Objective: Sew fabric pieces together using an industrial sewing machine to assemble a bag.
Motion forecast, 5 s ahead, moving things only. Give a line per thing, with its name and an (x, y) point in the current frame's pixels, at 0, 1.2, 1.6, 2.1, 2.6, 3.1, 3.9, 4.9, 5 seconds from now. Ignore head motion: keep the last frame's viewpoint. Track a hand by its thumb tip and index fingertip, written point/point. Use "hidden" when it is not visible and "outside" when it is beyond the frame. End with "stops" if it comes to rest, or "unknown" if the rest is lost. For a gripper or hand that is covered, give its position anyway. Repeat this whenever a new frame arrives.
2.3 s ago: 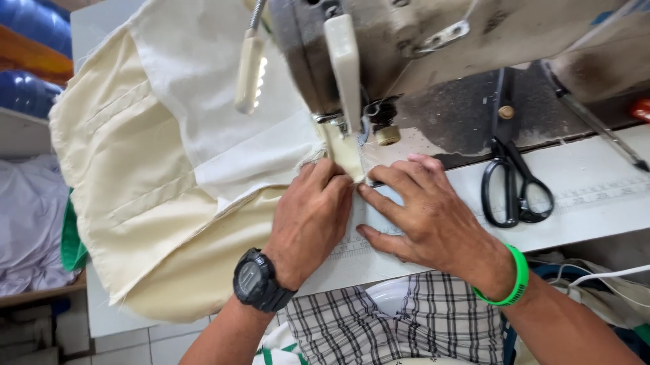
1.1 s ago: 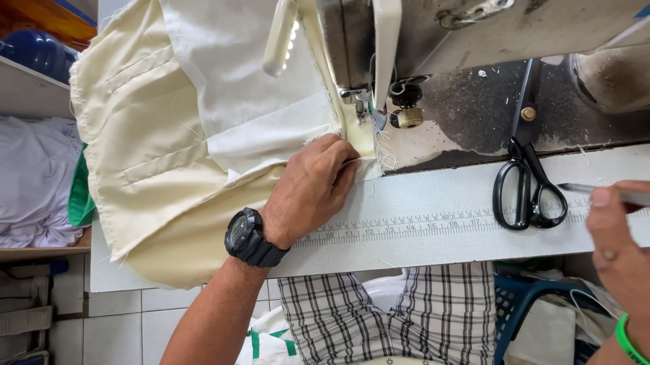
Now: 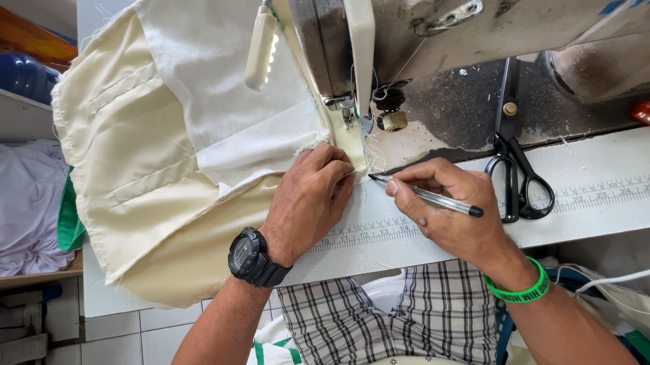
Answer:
clear ballpoint pen with black cap: (427, 196) (427, 169) (426, 172) (423, 174) (419, 175) (423, 175) (418, 177) (422, 167) (421, 168)
left hand: (352, 174)/(350, 173) (353, 176)/(356, 175) (352, 177)/(356, 177) (353, 177)/(354, 178) (353, 176)/(355, 177) (352, 177)/(355, 177) (355, 177)/(357, 177) (361, 193)/(358, 189) (360, 194)/(359, 188)
right hand: (392, 188)/(396, 180) (386, 142)/(408, 179) (384, 147)/(403, 182) (381, 150)/(401, 182) (377, 152)/(397, 183) (383, 151)/(402, 183) (380, 153)/(402, 182) (378, 146)/(400, 176) (377, 146)/(400, 176)

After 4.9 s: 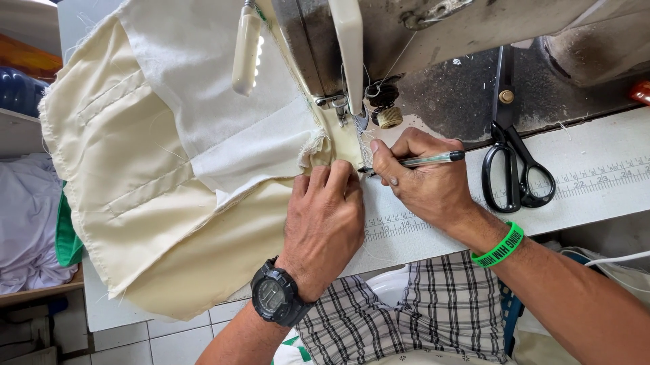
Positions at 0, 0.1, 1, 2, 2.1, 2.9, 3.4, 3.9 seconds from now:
clear ballpoint pen with black cap: (413, 162) (413, 163) (595, 93) (584, 126) stops
left hand: (355, 191)/(352, 187) (354, 192)/(352, 185) (350, 172)/(350, 178) (351, 184)/(350, 184) (352, 184)/(350, 185) (354, 189)/(350, 195) (312, 88)/(313, 63) (326, 81)/(325, 84)
right hand: (369, 143)/(393, 171) (368, 143)/(392, 172) (548, 108)/(579, 102) (381, 199)/(367, 180) (381, 199)/(366, 181) (377, 201)/(366, 181) (375, 203)/(364, 185) (377, 200)/(365, 180)

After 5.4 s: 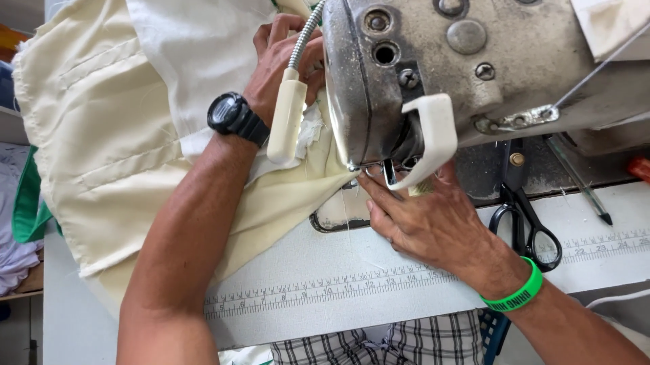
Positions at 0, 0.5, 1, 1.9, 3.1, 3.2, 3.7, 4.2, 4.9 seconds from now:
cream and white fabric bag: (178, 127) (188, 134) (194, 141) (196, 139) (200, 138) (198, 138) (196, 137) (194, 134) (190, 136)
left hand: (311, 70)/(335, 57) (324, 173)/(304, 172) (342, 202)/(346, 201) (358, 202)/(358, 192) (355, 191)/(358, 189) (352, 195)/(360, 187) (354, 193)/(360, 186) (359, 188)/(359, 180) (356, 187)/(358, 177)
right hand: (373, 202)/(360, 171) (377, 201)/(364, 171) (375, 203)/(366, 176) (374, 205)/(366, 183) (375, 206)/(362, 177) (375, 204)/(362, 176) (376, 202)/(370, 177) (373, 203)/(371, 172) (371, 203)/(366, 172)

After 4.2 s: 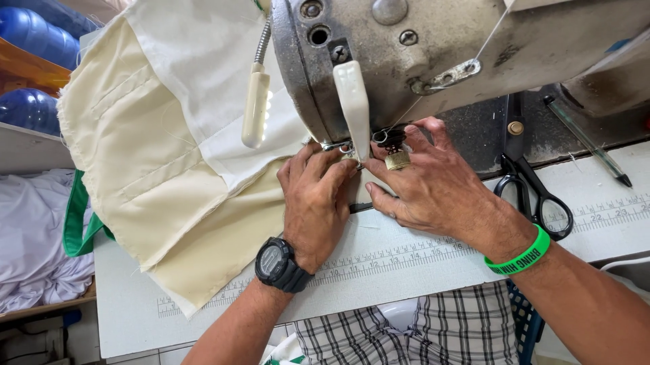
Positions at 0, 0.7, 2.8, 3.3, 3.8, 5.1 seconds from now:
cream and white fabric bag: (195, 135) (192, 137) (187, 133) (185, 132) (180, 140) (178, 149)
black tailor's scissors: (518, 164) (518, 164) (518, 164) (518, 164) (518, 164) (528, 193)
left hand: (354, 172)/(353, 164) (351, 171)/(352, 161) (348, 167)/(351, 162) (355, 172)/(350, 160) (324, 189)/(315, 170) (343, 175)/(335, 170)

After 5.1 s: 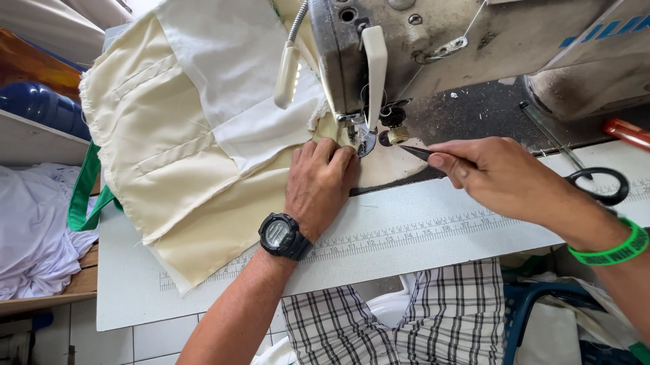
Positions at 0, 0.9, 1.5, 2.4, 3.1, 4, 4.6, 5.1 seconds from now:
black tailor's scissors: (518, 172) (486, 141) (482, 138) (481, 143) (488, 141) (500, 145) (493, 140) (490, 133)
left hand: (355, 158)/(347, 154) (356, 161)/(353, 152) (358, 162)/(356, 152) (355, 160)/(359, 153) (341, 166)/(331, 154) (354, 157)/(355, 151) stops
right hand: (433, 164)/(424, 155) (380, 155)/(383, 144) (376, 152)/(390, 154) (374, 145)/(401, 152) (415, 118)/(414, 118) (400, 148)/(412, 150) (384, 146)/(397, 143) (383, 148)/(399, 147)

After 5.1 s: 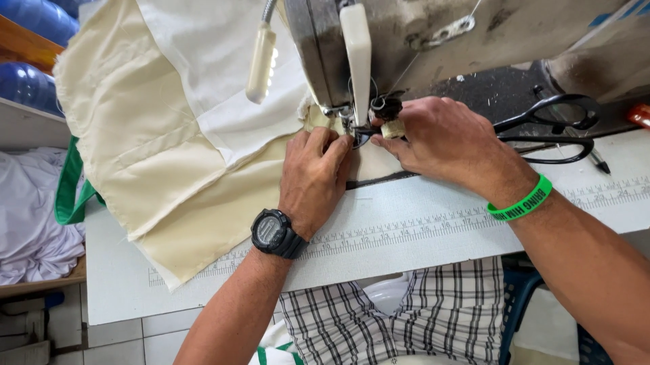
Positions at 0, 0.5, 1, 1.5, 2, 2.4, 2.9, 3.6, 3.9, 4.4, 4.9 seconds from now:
cream and white fabric bag: (194, 114) (196, 118) (192, 120) (198, 196) (209, 227) (203, 224) (223, 229) (259, 273) (255, 272) (253, 268) (263, 273)
black tailor's scissors: (492, 132) (485, 134) (492, 132) (479, 134) (503, 158) stops
left hand: (347, 150)/(350, 146) (346, 150)/(349, 146) (308, 139)/(305, 126) (272, 214)/(211, 204) (321, 242)/(293, 229) (259, 207)/(270, 206) (228, 148)/(232, 150) (326, 179)/(326, 158) (345, 168)/(342, 147) (351, 157)/(345, 147) (358, 169)/(359, 161)
right hand: (376, 142)/(394, 141) (368, 134)/(393, 143) (412, 108)/(413, 110) (427, 121)/(433, 127) (379, 303)/(374, 287) (323, 311)/(339, 322) (279, 311)/(266, 269) (374, 317)/(379, 311) (383, 304)/(368, 266) (375, 281)/(357, 285) (397, 299)/(376, 286)

